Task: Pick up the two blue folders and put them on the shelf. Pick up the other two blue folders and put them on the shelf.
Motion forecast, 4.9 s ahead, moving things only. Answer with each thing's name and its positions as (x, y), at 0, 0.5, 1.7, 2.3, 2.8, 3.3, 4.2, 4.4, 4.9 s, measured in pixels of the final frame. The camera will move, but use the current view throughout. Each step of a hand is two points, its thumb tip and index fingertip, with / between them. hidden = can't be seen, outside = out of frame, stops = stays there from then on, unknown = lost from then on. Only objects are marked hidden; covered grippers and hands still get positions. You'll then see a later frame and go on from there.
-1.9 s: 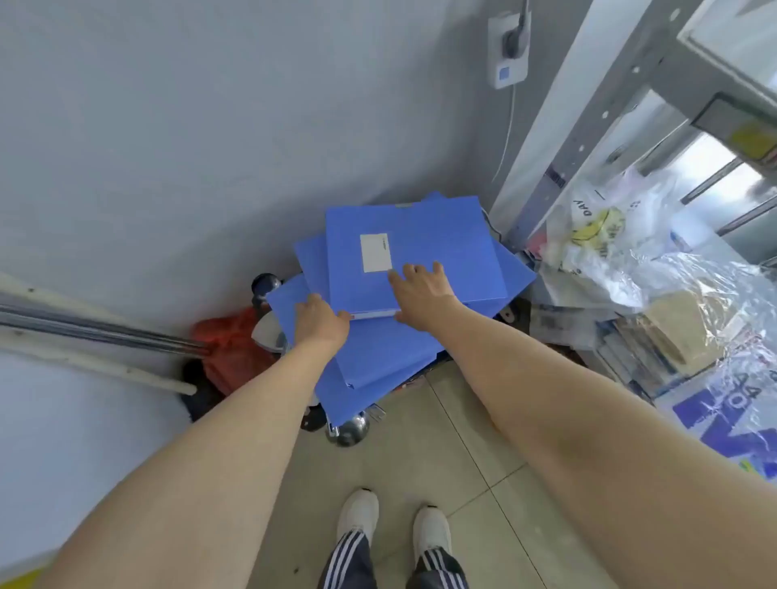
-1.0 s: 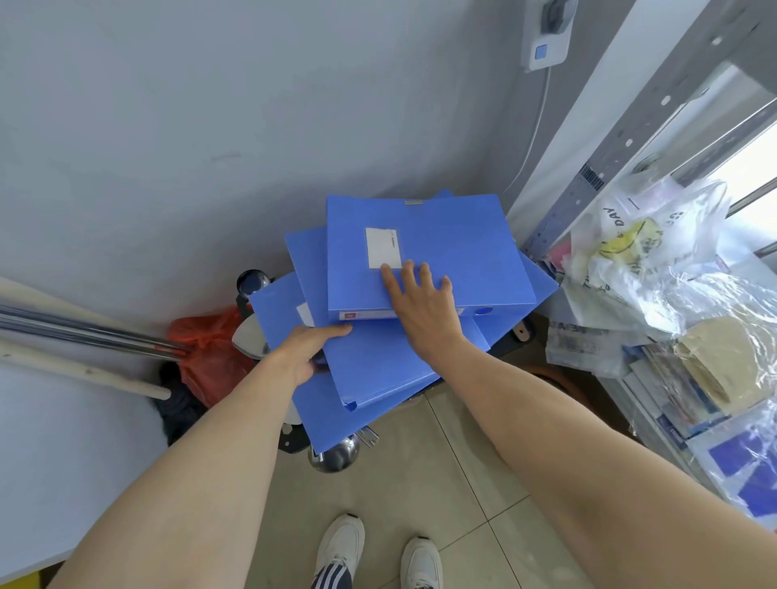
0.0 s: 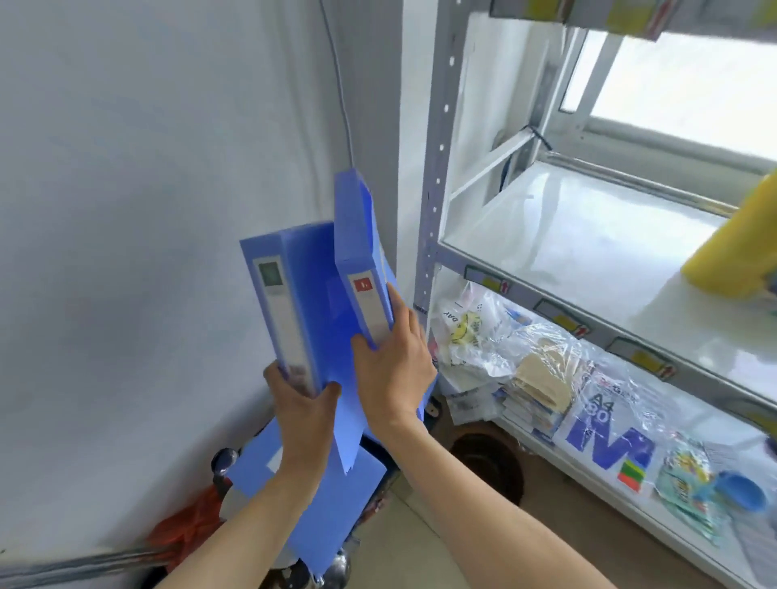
thin blue folder with red logo: (374, 279) (594, 179) (583, 147) stops
blue folder with green logo: (310, 322) (515, 172) (533, 139) (534, 144) (530, 153) stops
blue folder with green logo: (313, 492) (313, 492) (313, 492) (313, 492) (313, 492) (313, 492) (313, 492) (282, 462) (286, 455)
blue folder with green logo: (405, 383) (405, 383) (405, 383) (405, 383) (405, 383) (405, 383) (405, 383) (405, 383) (368, 389)
left hand: (333, 383)/(304, 365) (524, 259)/(482, 237) (542, 199)/(509, 172) (533, 225)/(506, 195) (510, 230)/(483, 206) (389, 293)/(391, 294) (281, 484)/(269, 500) (278, 479)/(269, 498) (286, 473)/(280, 488)
right hand: (367, 338)/(391, 283) (532, 230)/(607, 189) (547, 177)/(597, 153) (531, 228)/(573, 212) (540, 241)/(566, 230) (423, 287)/(428, 284) (364, 436)/(345, 397) (367, 435)/(342, 396) (371, 437)/(346, 399)

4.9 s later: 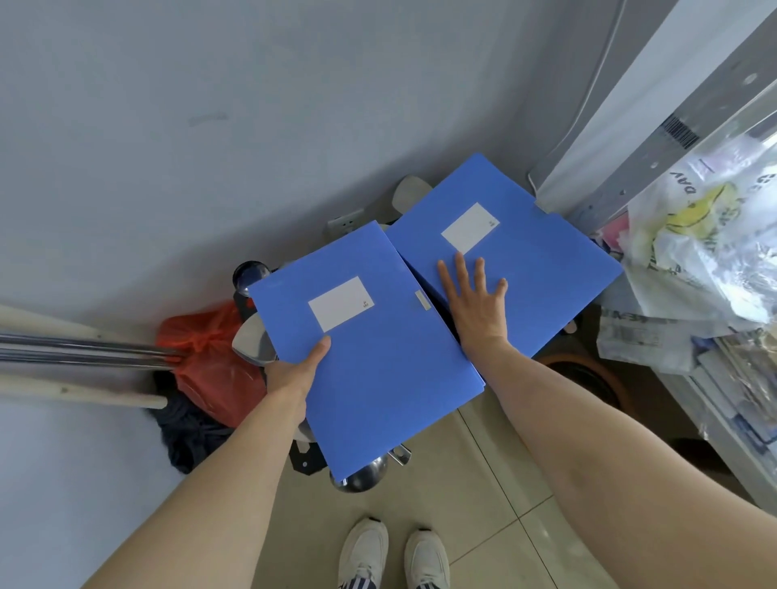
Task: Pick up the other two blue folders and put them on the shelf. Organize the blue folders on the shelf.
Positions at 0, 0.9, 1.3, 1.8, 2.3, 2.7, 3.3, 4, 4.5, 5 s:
blue folder with green logo: (367, 349) (381, 273) (507, 89) hidden hidden hidden hidden hidden hidden hidden
blue folder with green logo: (504, 257) (534, 189) (635, 74) outside hidden hidden hidden outside outside outside
left hand: (331, 336)/(317, 350) (350, 254)/(294, 265) (532, 97)/(421, 70) unknown
right hand: (465, 330)/(448, 262) (543, 231)/(564, 157) (705, 101)/outside unknown

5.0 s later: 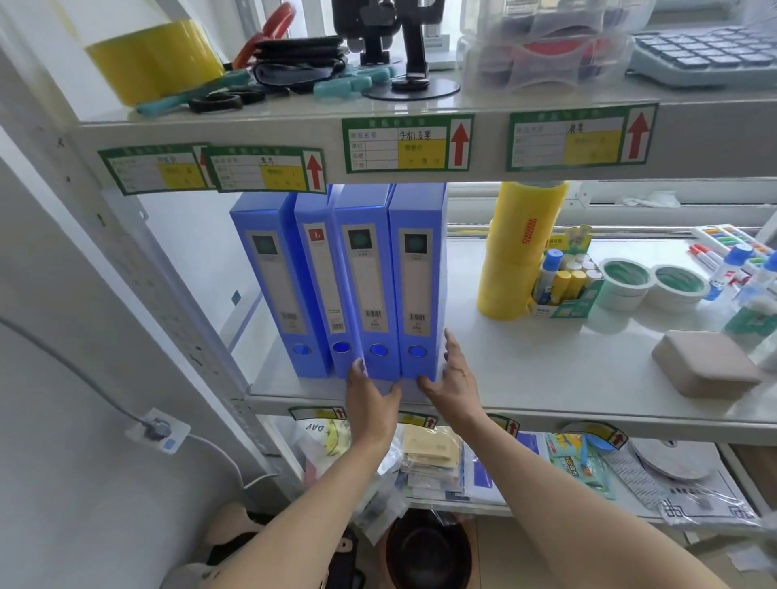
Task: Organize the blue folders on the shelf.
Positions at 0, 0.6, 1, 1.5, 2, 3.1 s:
blue folder with green logo: (279, 283) (280, 281) (291, 278) stops
left hand: (400, 378)/(374, 359) (331, 367)/(324, 331) (322, 368)/(311, 328) (344, 367)/(321, 327) (346, 353)/(321, 321) (343, 342)/(319, 314)
right hand: (413, 375)/(445, 328) (417, 374)/(441, 318) (433, 375)/(433, 332) (419, 376)/(422, 325) (389, 367)/(416, 327) (385, 354)/(419, 327)

